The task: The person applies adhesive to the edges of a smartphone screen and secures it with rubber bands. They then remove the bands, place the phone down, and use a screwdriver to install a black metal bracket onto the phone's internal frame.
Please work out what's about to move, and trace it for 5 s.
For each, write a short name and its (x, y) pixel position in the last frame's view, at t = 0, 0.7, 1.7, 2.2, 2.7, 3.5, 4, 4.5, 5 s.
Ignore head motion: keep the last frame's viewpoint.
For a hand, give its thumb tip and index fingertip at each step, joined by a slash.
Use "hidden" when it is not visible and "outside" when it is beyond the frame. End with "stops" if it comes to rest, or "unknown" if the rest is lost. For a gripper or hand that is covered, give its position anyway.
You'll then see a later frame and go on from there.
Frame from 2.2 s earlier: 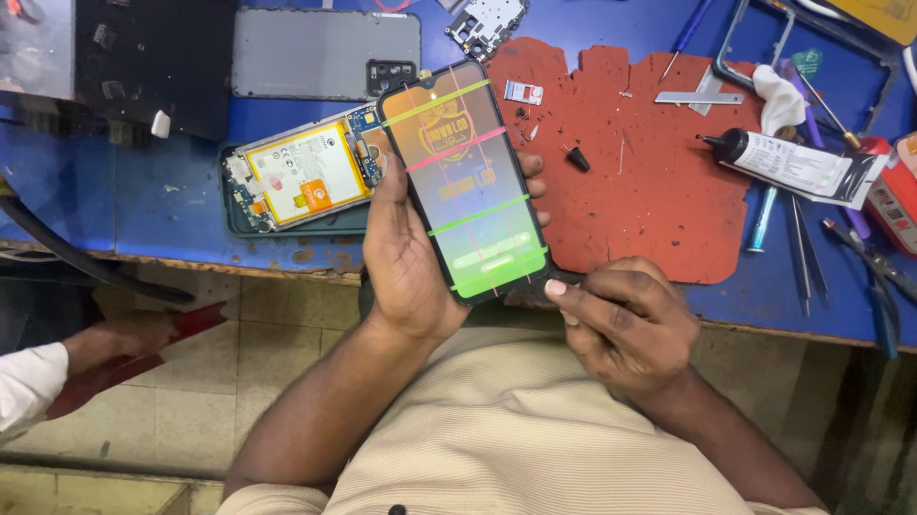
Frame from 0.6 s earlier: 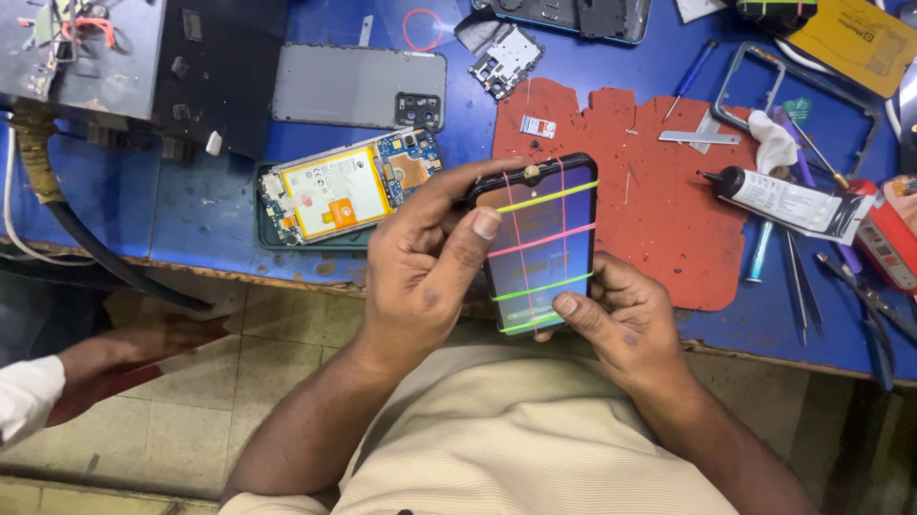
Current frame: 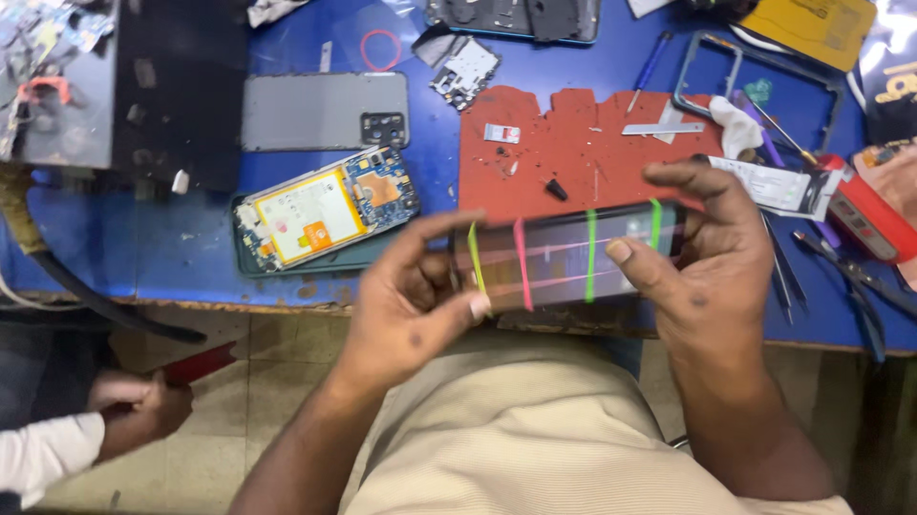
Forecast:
smartphone wrapped in rubber bands: (566, 257) (517, 309) (504, 350) (504, 355) (506, 354) (500, 347) (514, 365) stops
left hand: (481, 296)/(480, 228) (509, 328)/(492, 317) (482, 314)/(483, 281) (481, 310)/(482, 279) (479, 315)/(482, 282) (473, 312)/(494, 269) (441, 333)/(496, 295) (442, 330)/(492, 308) (448, 326)/(483, 313)
right hand: (612, 248)/(654, 183) (553, 307)/(562, 250) (543, 321)/(541, 273) (536, 320)/(534, 272) (540, 325)/(534, 277) (716, 231)/(742, 189) (576, 326)/(569, 292) stops

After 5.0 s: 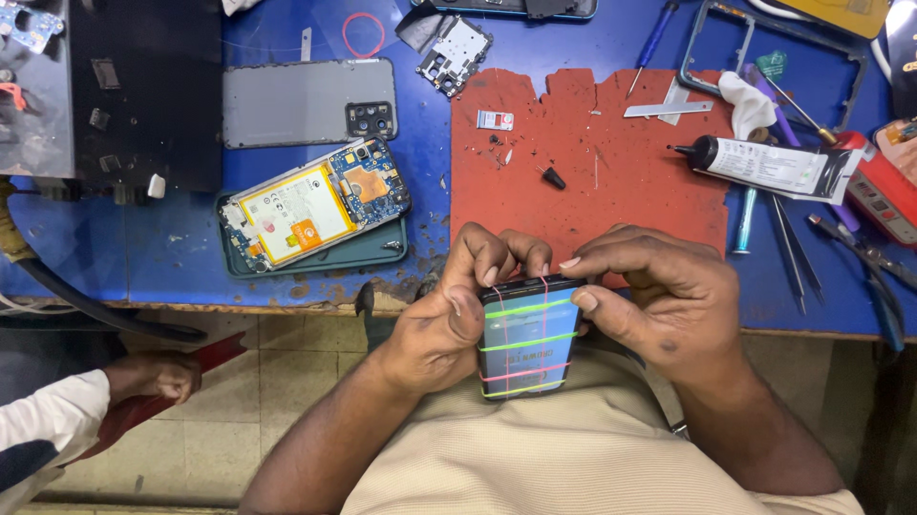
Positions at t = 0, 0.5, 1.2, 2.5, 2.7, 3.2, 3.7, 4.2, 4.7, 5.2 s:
smartphone wrapped in rubber bands: (527, 336) (524, 337) (519, 364) (521, 346) (515, 327) (503, 319) (514, 311) stops
black and white adhesive tube: (771, 167) (771, 167) (771, 167) (771, 167) (771, 167) (754, 197) (698, 244) (642, 264) (640, 267) (626, 275)
left hand: (456, 294)/(492, 283) (497, 330)/(524, 248) (551, 356)/(558, 271) (549, 331)/(551, 278) (542, 315)/(545, 266) (525, 307)/(538, 257) (531, 283)/(541, 234) stops
right hand: (582, 293)/(580, 264) (580, 293)/(576, 263) (593, 355)/(572, 304) (609, 299)/(620, 280) (705, 193)/(750, 162) (721, 220)/(771, 165) (677, 259)/(708, 211) (634, 280)/(639, 235) (628, 282)/(636, 237) (612, 289)/(620, 246)

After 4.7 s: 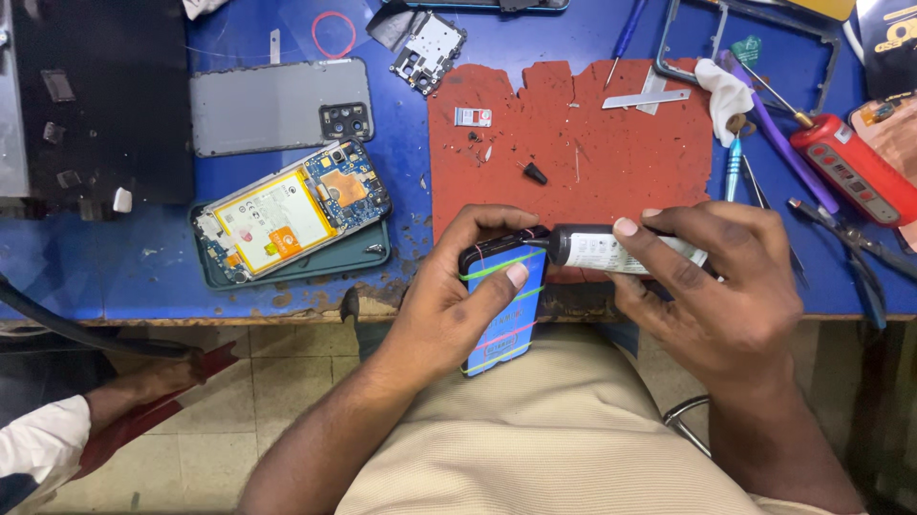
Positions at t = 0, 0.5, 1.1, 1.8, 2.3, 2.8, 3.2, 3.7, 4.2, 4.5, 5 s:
smartphone wrapped in rubber bands: (502, 300) (502, 304) (502, 304) (501, 305) (502, 306) (513, 310) (513, 312) (515, 316) (517, 312) (507, 311) (510, 319)
black and white adhesive tube: (630, 250) (617, 259) (611, 260) (634, 255) (672, 200) (661, 197) stops
left hand: (521, 270)/(525, 224) (522, 273)/(527, 227) (522, 275)/(527, 229) (519, 276)/(526, 231) (517, 278)/(523, 217) (526, 292)/(524, 212) (524, 293)/(525, 210) (536, 289)/(531, 216) (532, 293)/(526, 221) (521, 294)/(515, 219) (522, 298)/(523, 217)
right hand: (619, 267)/(625, 221) (604, 275)/(610, 230) (598, 276)/(603, 231) (624, 277)/(633, 229) (649, 220)/(680, 167) (531, 307)/(519, 253) (518, 326)/(501, 267) (514, 343)/(492, 276) (532, 327)/(509, 264) (554, 302)/(536, 253) (610, 273)/(596, 231)

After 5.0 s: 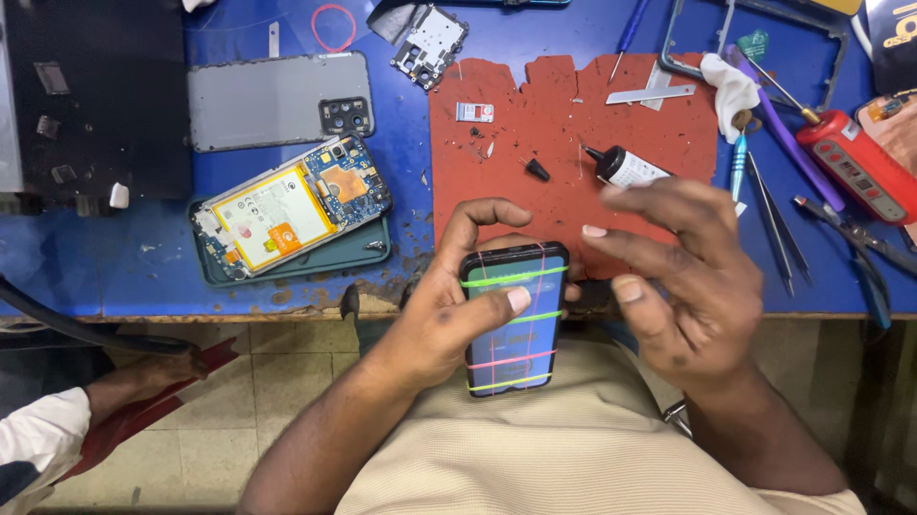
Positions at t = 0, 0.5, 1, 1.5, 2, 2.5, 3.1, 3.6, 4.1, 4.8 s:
smartphone wrapped in rubber bands: (513, 319) (521, 334) (511, 349) (510, 332) (511, 336) (502, 324) stops
black and white adhesive tube: (642, 175) (642, 175) (642, 175) (642, 175) (642, 175) (660, 197) (616, 280) (598, 284) (603, 284) (602, 292)
left hand: (525, 298)/(526, 215) (549, 307)/(540, 201) (554, 329)/(549, 206) (540, 325)/(528, 194) (535, 329)/(536, 196) (524, 318)/(515, 187) (532, 307)/(526, 194) (537, 314)/(523, 197) stops
right hand: (615, 273)/(600, 230) (562, 266)/(527, 257) (557, 267)/(532, 264) (570, 289)/(554, 248) (523, 342)/(495, 286) (645, 218)/(679, 156) (651, 267)/(654, 255) (606, 287)/(617, 267) (600, 304)/(622, 270) (607, 299)/(618, 278)

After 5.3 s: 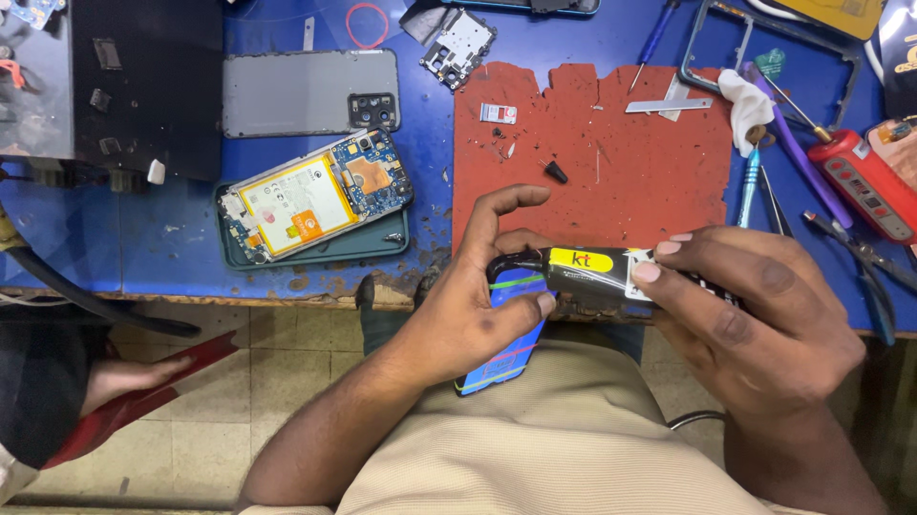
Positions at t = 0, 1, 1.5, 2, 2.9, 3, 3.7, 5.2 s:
smartphone wrapped in rubber bands: (509, 322) (512, 326) (513, 316) (525, 318) (526, 320) (525, 318) (529, 322) (544, 293)
black and white adhesive tube: (628, 279) (619, 284) (706, 207) (722, 188) stops
left hand: (546, 307)/(540, 195) (551, 310)/(546, 200) (538, 304)/(530, 188) (544, 315)/(544, 181) (555, 314)/(546, 186) (548, 315)/(539, 184) (541, 323)/(545, 206) (571, 386)/(526, 239)
right hand: (623, 292)/(642, 266) (632, 293)/(643, 272) (706, 211)/(729, 178) (521, 378)/(503, 267) (523, 367)/(505, 269) (536, 349)/(522, 253) (542, 333)/(539, 266) (545, 363)/(539, 275)

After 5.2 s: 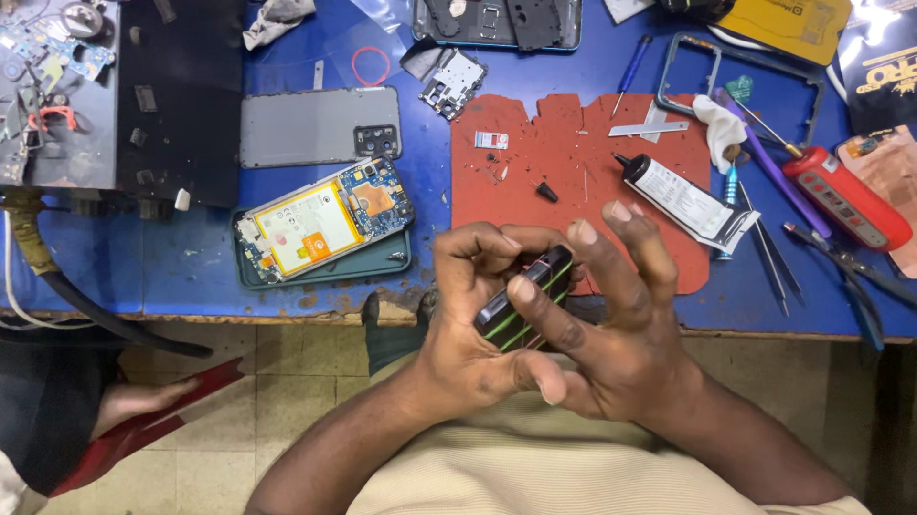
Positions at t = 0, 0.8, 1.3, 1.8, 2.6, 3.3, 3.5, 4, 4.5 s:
smartphone wrapped in rubber bands: (524, 303) (523, 304) (527, 310) (530, 327) (522, 300) (563, 294) (561, 291) (556, 287) (562, 274)
left hand: (550, 389)/(508, 255) (570, 379)/(507, 254) (574, 375)/(513, 249) (569, 378)/(527, 238) (542, 334)/(497, 235) (520, 369)/(480, 285) (518, 363)/(476, 290) (506, 360)/(470, 279) (476, 283)/(485, 264)
right hand: (531, 370)/(522, 287) (532, 371)/(516, 296) (541, 361)/(528, 288) (574, 384)/(553, 275) (526, 377)/(605, 245) (561, 343)/(620, 222) (560, 343)/(615, 217) (562, 346)/(607, 214) (576, 322)/(625, 205)

